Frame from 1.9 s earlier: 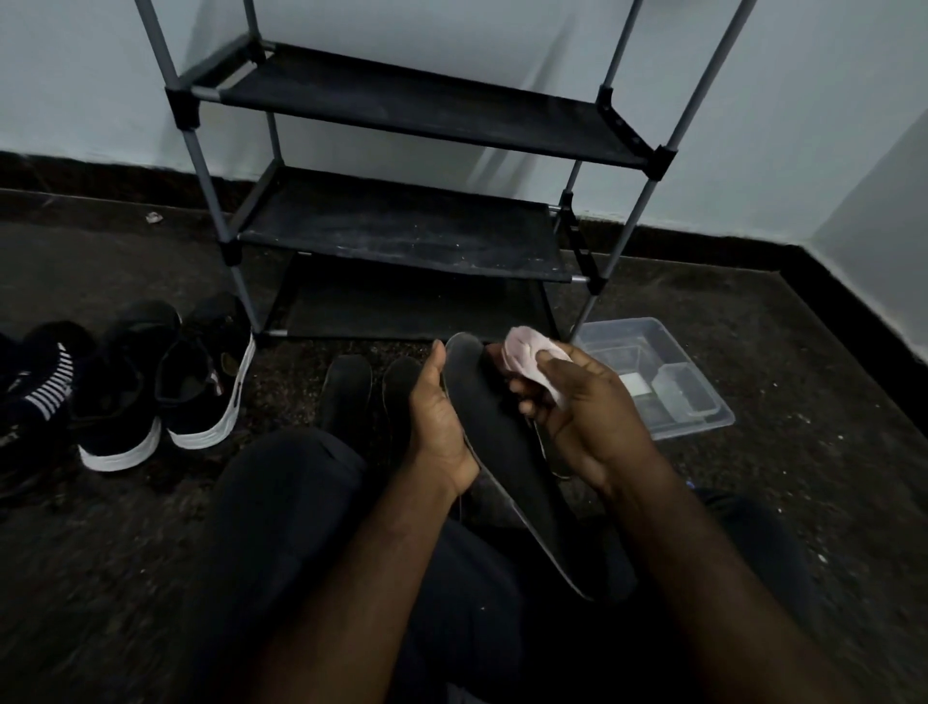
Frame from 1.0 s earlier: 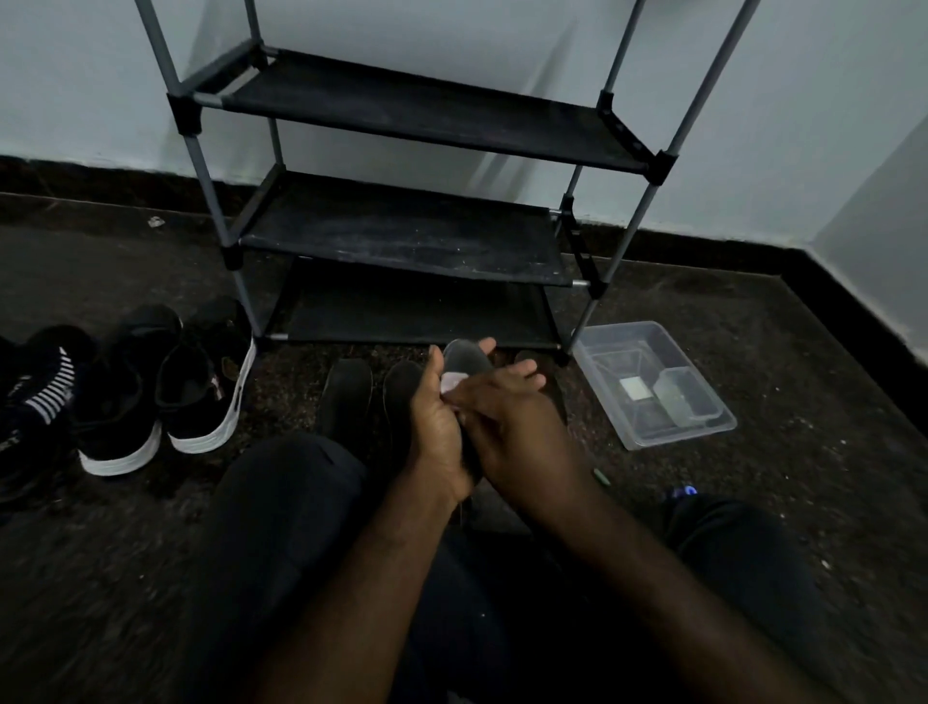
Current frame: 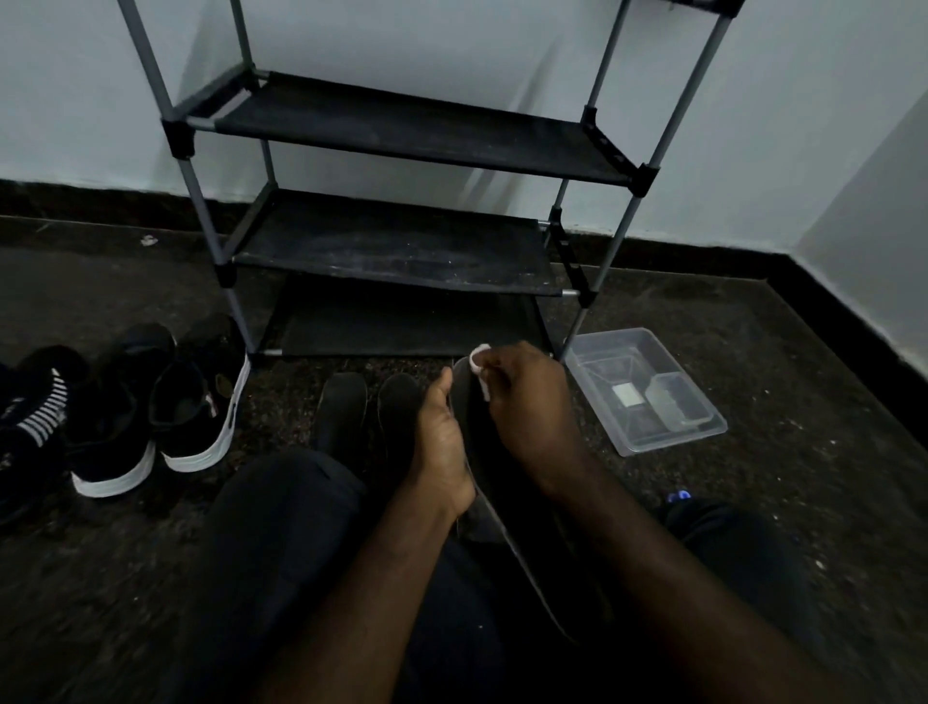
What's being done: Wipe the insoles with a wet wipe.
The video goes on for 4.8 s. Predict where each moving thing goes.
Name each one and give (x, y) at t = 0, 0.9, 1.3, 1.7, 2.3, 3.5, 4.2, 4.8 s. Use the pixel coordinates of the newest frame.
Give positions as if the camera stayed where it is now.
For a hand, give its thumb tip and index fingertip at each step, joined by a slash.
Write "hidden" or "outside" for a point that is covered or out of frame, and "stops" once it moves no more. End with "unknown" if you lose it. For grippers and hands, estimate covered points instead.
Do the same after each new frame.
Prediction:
crumpled pinkish-white wet wipe: (480, 361) (452, 379) (455, 373) (467, 354) (454, 361) (532, 365) (447, 386) (482, 353)
left hand: (456, 372)/(501, 366) (445, 372)/(492, 360) (447, 372)/(493, 362) (424, 367)/(482, 357) (420, 351)/(490, 363) (425, 357)/(500, 362) (429, 363)/(476, 352) (423, 361)/(497, 364)
right hand: (489, 367)/(477, 360) (455, 396)/(441, 387) (461, 389)/(442, 382) (476, 367)/(464, 359) (457, 375)/(444, 372) (541, 353)/(530, 340) (451, 389)/(438, 377) (485, 354)/(477, 347)

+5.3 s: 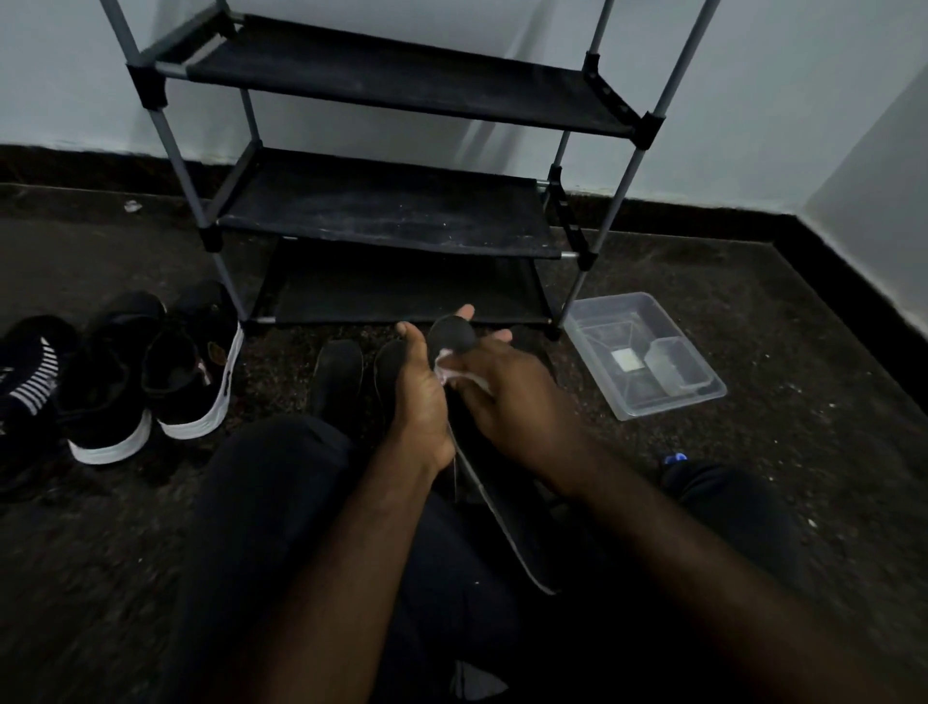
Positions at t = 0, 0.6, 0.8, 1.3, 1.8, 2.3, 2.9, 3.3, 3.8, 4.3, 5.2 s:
black insole: (493, 462) (481, 396) (472, 383) (485, 386) (496, 392) (479, 393) (476, 367) (477, 335) (507, 332) (500, 333) (501, 326)
crumpled pinkish-white wet wipe: (448, 369) (499, 364) (483, 354) (473, 305) (485, 302) (447, 324) (493, 418) (471, 427) (478, 356) (471, 376) (501, 407)
left hand: (402, 323)/(471, 313) (408, 320)/(504, 334) (426, 321)/(504, 334) (448, 323)/(503, 321) (451, 328)/(505, 326) (437, 319)/(496, 318) (409, 315)/(490, 323) (416, 317)/(496, 333) (435, 330)/(522, 346) (430, 326)/(526, 356) (441, 323)/(520, 350)
right hand: (459, 376)/(439, 369) (495, 368)/(489, 357) (490, 360)/(483, 346) (475, 309)/(475, 304) (484, 301)/(481, 300) (457, 324)/(446, 319) (495, 421)/(487, 414) (480, 425)/(469, 421) (488, 355)/(484, 355) (482, 377)/(472, 377) (506, 412)/(499, 406)

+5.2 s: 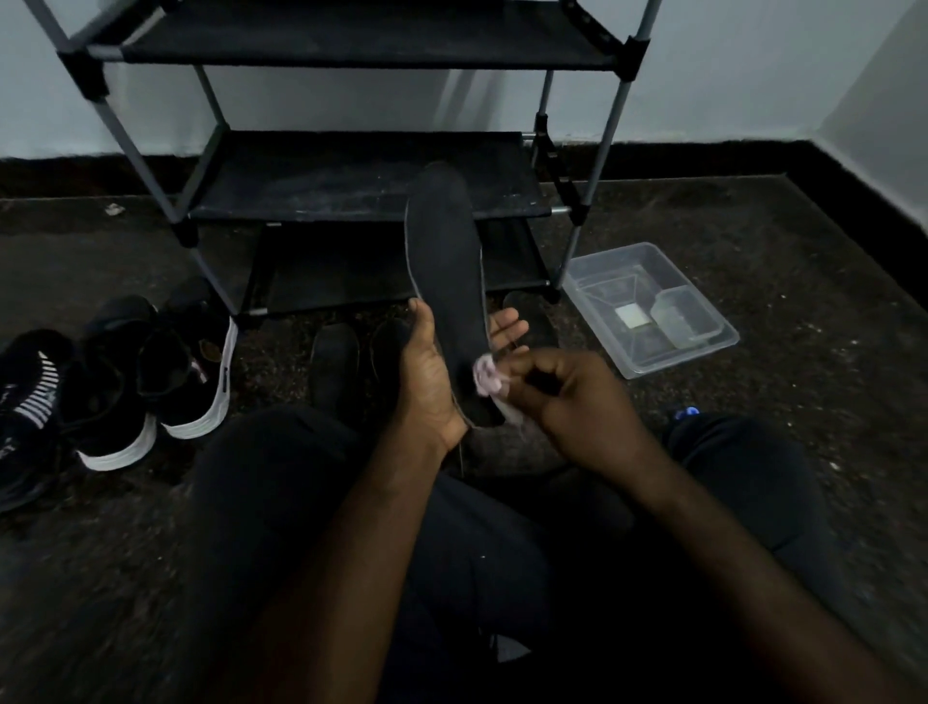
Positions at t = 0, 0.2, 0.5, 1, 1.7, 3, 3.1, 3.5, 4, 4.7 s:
black insole: (452, 293) (455, 303) (473, 323) (492, 354) (481, 344) (473, 339) (473, 339) (473, 339) hidden hidden
black insole: (535, 327) (535, 327) (535, 327) (535, 327) (535, 327) (556, 334) (555, 338) (537, 288) (473, 245) (454, 285)
crumpled pinkish-white wet wipe: (490, 379) (508, 357) (549, 363) (550, 386) (535, 386) (562, 375) (563, 375) (548, 351) (537, 350) (519, 362)
left hand: (421, 297)/(509, 317) (415, 306)/(503, 326) (436, 330)/(463, 337) (468, 383)/(460, 375) (456, 378)/(436, 354) (531, 384)/(517, 372) (532, 379)/(523, 366) (493, 309)/(515, 330) (458, 291)/(520, 298) (443, 297)/(501, 295)
right hand: (495, 384)/(488, 378) (508, 353)/(492, 342) (550, 357)/(545, 348) (542, 376)/(540, 380) (531, 388)/(534, 390) (548, 364)/(554, 373) (548, 362)/(553, 374) (536, 342)/(532, 343) (532, 345)/(519, 340) (515, 372)/(518, 364)

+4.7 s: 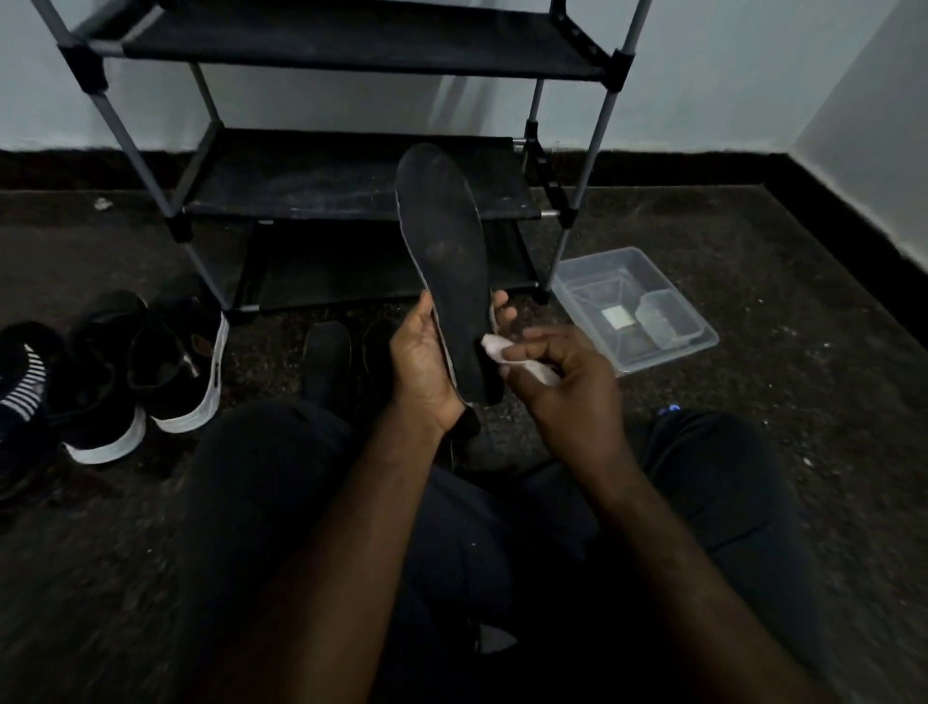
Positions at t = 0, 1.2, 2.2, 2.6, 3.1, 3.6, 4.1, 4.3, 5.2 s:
black insole: (452, 273) (458, 292) (432, 296) (442, 300) (432, 299) (439, 304) (453, 296) stops
crumpled pinkish-white wet wipe: (509, 356) (484, 396) (486, 388) (494, 380) (466, 385) (483, 370) (483, 357) (463, 381) (493, 350)
left hand: (436, 293)/(492, 292) (447, 305)/(505, 308) (422, 299)/(478, 293) (431, 301)/(489, 301) (403, 288)/(493, 297) (411, 291)/(502, 309) (431, 290)/(518, 315) (424, 292)/(513, 315) (424, 294)/(512, 315)
right hand: (505, 365)/(508, 357) (477, 397)/(476, 398) (478, 387)/(484, 398) (485, 380)/(491, 385) (469, 387)/(474, 397) (486, 374)/(481, 372) (486, 361)/(488, 362) (467, 389)/(473, 401) (494, 349)/(495, 359)

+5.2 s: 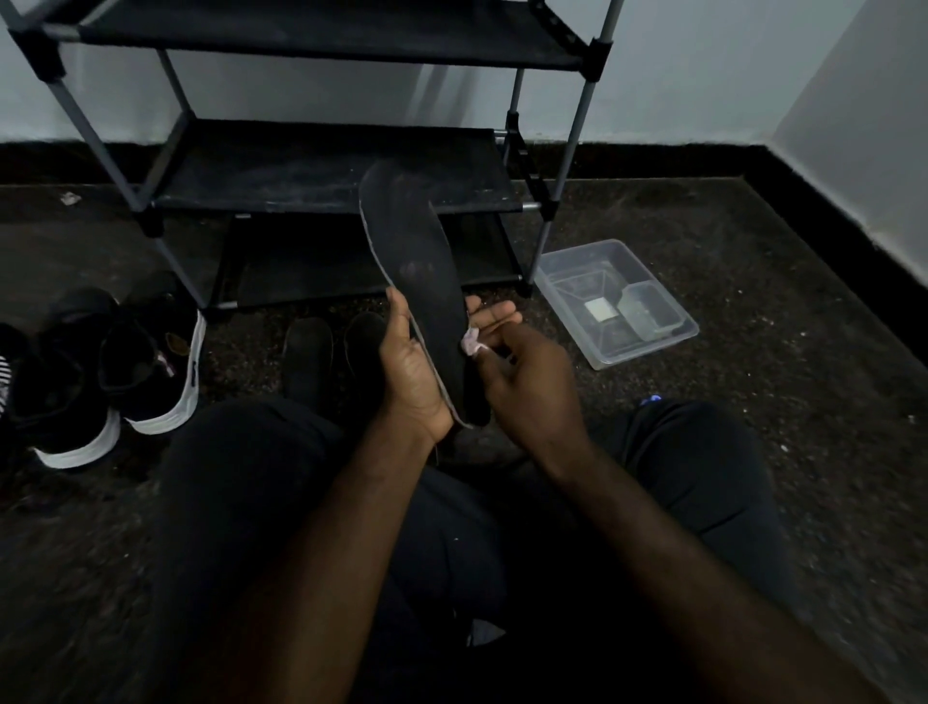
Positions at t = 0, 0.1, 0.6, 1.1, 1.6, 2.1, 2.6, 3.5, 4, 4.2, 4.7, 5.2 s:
black insole: (425, 290) (424, 287) (434, 289) (432, 291) (411, 290) (439, 278) (436, 307) (429, 323) (443, 326) (432, 324) (436, 320) (443, 323)
crumpled pinkish-white wet wipe: (473, 343) (441, 363) (471, 330) (444, 346) (469, 375) (469, 327) (468, 319) (439, 369) (477, 337) (436, 375) (441, 352) (473, 326)
left hand: (402, 286)/(492, 307) (398, 286)/(488, 306) (412, 285)/(495, 308) (411, 286)/(497, 310) (382, 282)/(478, 295) (422, 286)/(488, 284) (394, 278)/(483, 285) (388, 274)/(485, 296) (399, 276)/(496, 301) (385, 274)/(486, 296) (392, 275)/(492, 294) (401, 277)/(495, 303)
right hand: (473, 342)/(474, 352) (446, 369)/(444, 373) (472, 331)/(473, 338) (449, 357)/(446, 355) (473, 378)/(473, 392) (472, 328)/(467, 326) (474, 330)/(473, 324) (443, 377)/(445, 381) (481, 340)/(478, 338) (441, 387)/(437, 383) (446, 352)/(443, 356) (479, 331)/(476, 327)

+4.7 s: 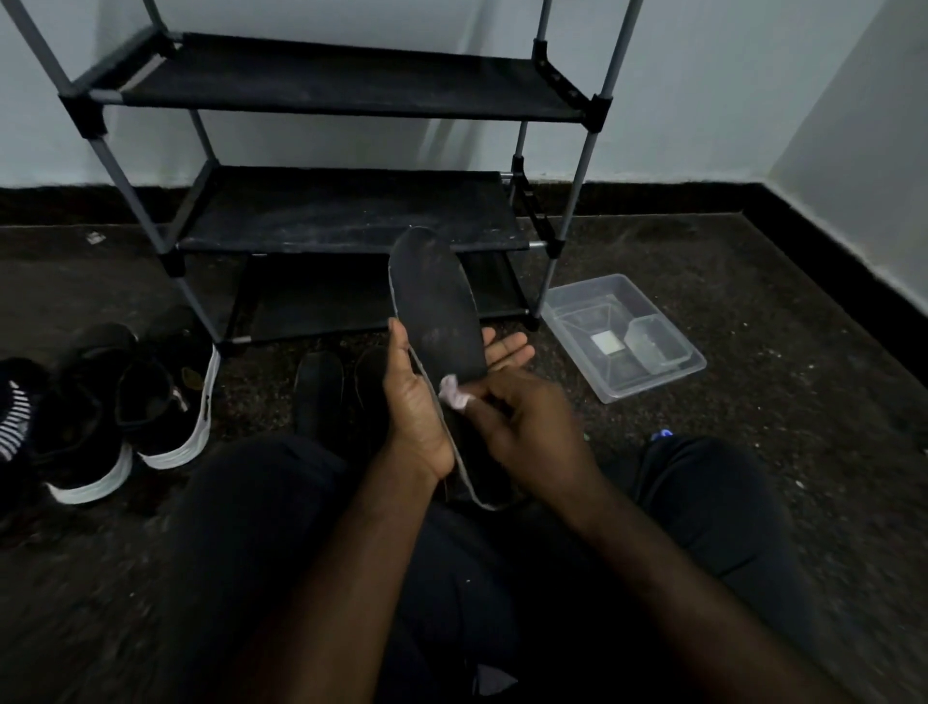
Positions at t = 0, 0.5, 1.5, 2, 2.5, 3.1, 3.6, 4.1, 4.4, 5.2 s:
black insole: (448, 360) (455, 363) (443, 360) (410, 347) (425, 352) (452, 357) (447, 357) (443, 373) (447, 376) (452, 380)
crumpled pinkish-white wet wipe: (454, 392) (484, 366) (441, 409) (479, 425) (500, 382) (466, 372) (438, 397) (479, 374) (475, 370) (483, 366)
left hand: (407, 318)/(502, 334) (415, 320)/(506, 343) (402, 318)/(497, 334) (356, 321)/(452, 320) (373, 317)/(472, 326) (417, 318)/(505, 340) (413, 319)/(492, 323) (389, 317)/(491, 329) (399, 319)/(499, 325) (406, 324)/(500, 334)
right hand: (458, 392)/(455, 396) (490, 371)/(487, 366) (443, 415)/(442, 421) (477, 423)/(473, 438) (498, 375)/(484, 385) (465, 378)/(460, 378) (445, 405)/(431, 393) (481, 374)/(480, 374) (477, 368)/(478, 379) (486, 368)/(484, 374)

